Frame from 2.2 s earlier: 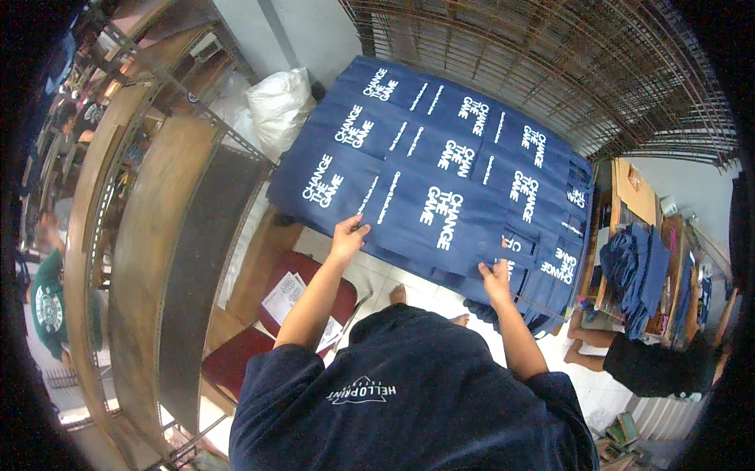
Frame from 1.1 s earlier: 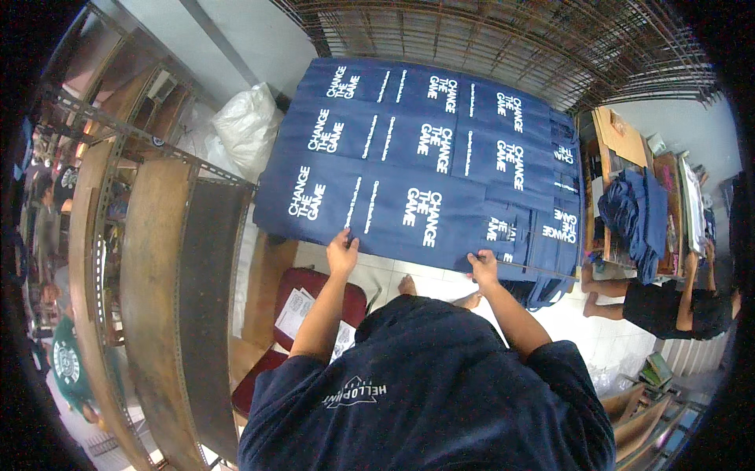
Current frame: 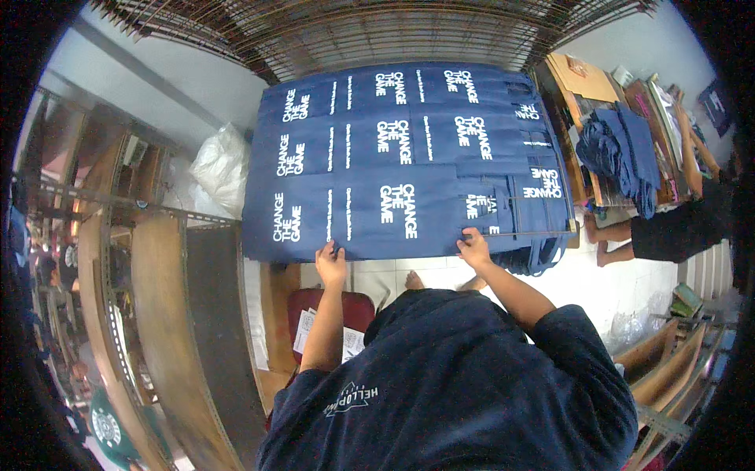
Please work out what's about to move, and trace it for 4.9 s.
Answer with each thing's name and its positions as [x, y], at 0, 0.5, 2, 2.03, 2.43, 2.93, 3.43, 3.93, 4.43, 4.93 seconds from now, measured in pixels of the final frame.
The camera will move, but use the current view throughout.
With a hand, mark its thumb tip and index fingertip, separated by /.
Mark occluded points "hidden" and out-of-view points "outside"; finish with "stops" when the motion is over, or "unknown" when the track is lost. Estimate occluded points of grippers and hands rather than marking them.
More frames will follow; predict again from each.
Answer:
navy printed tote bag: hidden hidden [643, 150] [643, 150] [629, 153] [556, 200] [521, 175] [487, 210] stops
left hand: [341, 251]/[332, 241] [333, 269]/[313, 262] [423, 312]/[414, 309] [427, 308]/[418, 306] [535, 235]/[531, 238] [467, 199]/[485, 200] [437, 213]/[428, 192] [425, 240]/[423, 232] stops
right hand: [458, 241]/[463, 232] [499, 256]/[503, 250] [646, 184]/[626, 174] [641, 179]/[622, 172] [659, 182]/[652, 176] [621, 188]/[613, 182] [586, 208]/[578, 206] [526, 247]/[528, 243] [522, 245]/[525, 240] [522, 242]/[531, 241]

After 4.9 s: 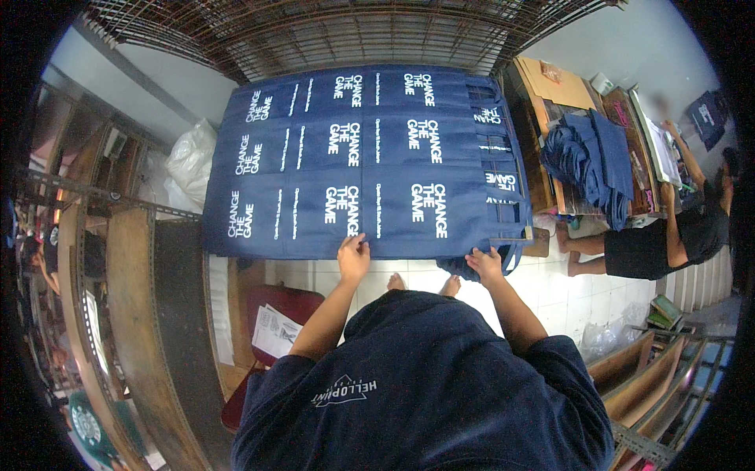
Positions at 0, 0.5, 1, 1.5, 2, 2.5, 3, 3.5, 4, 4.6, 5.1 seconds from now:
navy printed tote bag: hidden hidden hidden hidden [670, 162] [670, 162] [586, 165] [565, 138] [514, 127] [475, 111] [477, 110]
left hand: [365, 243]/[362, 234] [344, 263]/[336, 250] [348, 315]/[344, 304] [377, 288]/[371, 282] [393, 304]/[382, 300] [441, 254]/[434, 248] [613, 173]/[606, 176] [577, 156]/[569, 122] [502, 153]/[489, 123] [404, 251]/[384, 245] [401, 299]/[388, 297]
right hand: [475, 249]/[487, 248] [492, 270]/[500, 268] [531, 271]/[540, 269] [577, 224]/[583, 223] [632, 209]/[620, 207] [634, 202]/[612, 191] [606, 192]/[601, 190] [587, 201]/[574, 194] [545, 182]/[541, 165] [509, 146]/[508, 134] [510, 148]/[509, 137]

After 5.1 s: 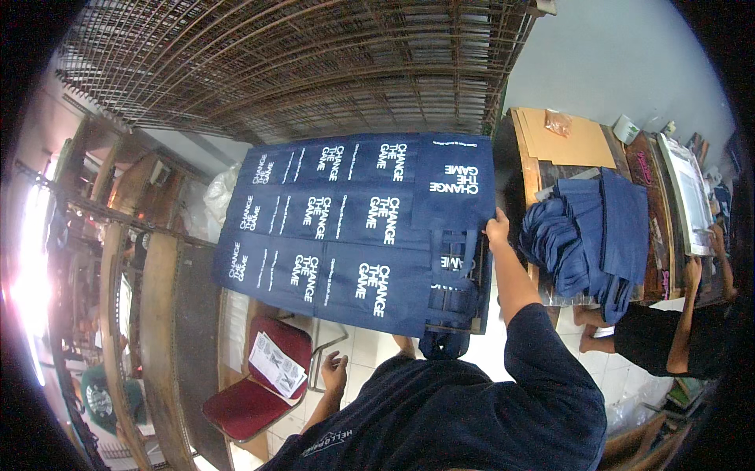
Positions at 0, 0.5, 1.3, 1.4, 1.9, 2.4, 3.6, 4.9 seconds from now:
navy printed tote bag: hidden hidden hidden hidden hidden [698, 241] [522, 259] [458, 270]
left hand: [346, 357]/[339, 353] [349, 373]/[340, 367] [379, 362]/[370, 357] [381, 363]/[372, 357] [373, 364]/[365, 355] [370, 356]/[364, 348] [490, 269]/[486, 238] [409, 304]/[408, 286]
right hand: [492, 222]/[497, 208] [504, 221]/[512, 215] [529, 311]/[542, 292] [528, 313]/[542, 292] [524, 319]/[539, 294] [631, 295]/[619, 282] [529, 316]/[507, 304] [496, 316]/[502, 307]

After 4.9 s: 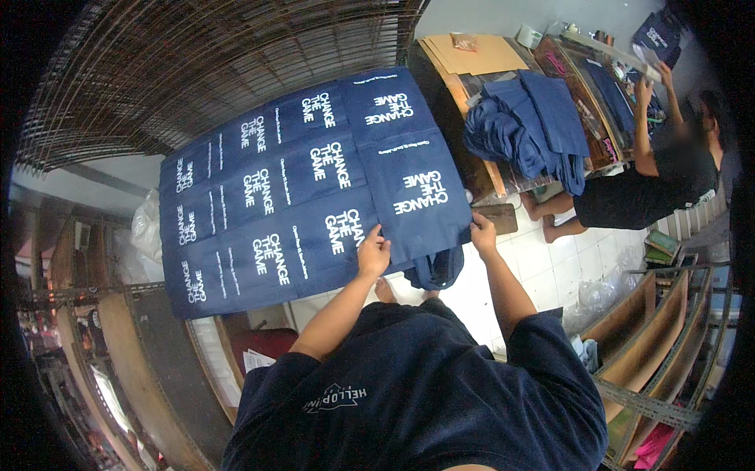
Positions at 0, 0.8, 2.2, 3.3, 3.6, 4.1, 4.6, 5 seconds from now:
metal wire drying tray: hidden [259, 28] [292, 186] stops
navy printed tote bag: hidden hidden hidden [579, 103] [538, 106] [542, 142] [469, 181] [294, 206]
left hand: [387, 243]/[378, 227] outside [328, 308]/[326, 308] [342, 360]/[334, 365] [358, 337]/[347, 337] [467, 151]/[417, 95] [374, 109]/[399, 107] [224, 209]/[226, 192]
right hand: [472, 224]/[473, 213] [509, 281]/[518, 277] [539, 231]/[540, 226] [591, 161]/[559, 151] [544, 130]/[543, 132] [579, 110]/[566, 98] [528, 160]/[523, 166] [424, 206]/[409, 199]

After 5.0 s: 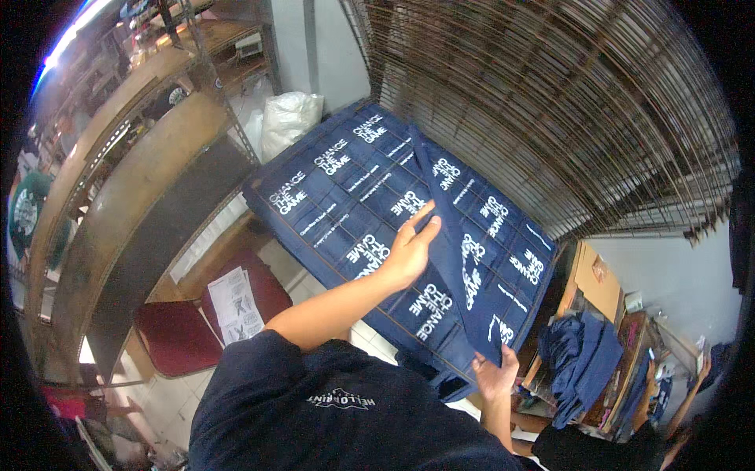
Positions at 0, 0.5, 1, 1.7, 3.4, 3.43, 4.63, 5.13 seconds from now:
navy printed tote bag: [468, 271] [379, 116] [375, 128] stops
navy printed tote bag: hidden hidden hidden hidden [643, 397] [643, 397] [528, 346] [458, 221]
left hand: [437, 217]/[438, 205] [334, 76]/[330, 71] [253, 348]/[247, 344] [261, 320]/[256, 316] [335, 333]/[332, 325] [334, 333]/[333, 324] [424, 316]/[451, 336] [391, 187]/[405, 189]
right hand: [506, 347]/[499, 334] [422, 185]/[437, 165] [395, 163]/[409, 155] [383, 152]/[402, 144] [506, 431]/[501, 435] [514, 428]/[508, 431] [564, 376]/[571, 366] [517, 271]/[522, 262]

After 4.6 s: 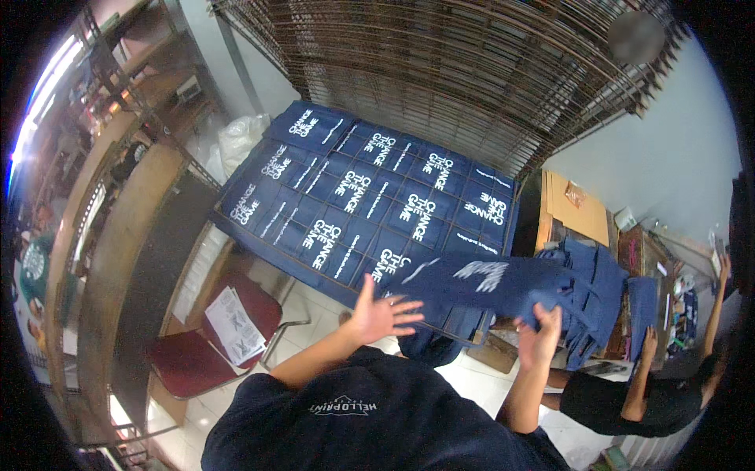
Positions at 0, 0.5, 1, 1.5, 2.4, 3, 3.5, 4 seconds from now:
navy printed tote bag: [481, 280] [365, 176] [377, 148] stops
left hand: [370, 276]/[411, 294] [314, 169]/[332, 168] [278, 221]/[272, 213] [273, 287]/[271, 284] [276, 326]/[274, 326] [336, 321]/[334, 315] [329, 324]/[329, 313] [324, 338]/[323, 327]
right hand: [540, 306]/[548, 294] [455, 210]/[459, 200] [417, 183]/[428, 180] [416, 178]/[428, 176] [477, 262]/[492, 262] [470, 395]/[470, 398] [492, 371]/[496, 370] [497, 362]/[503, 360]

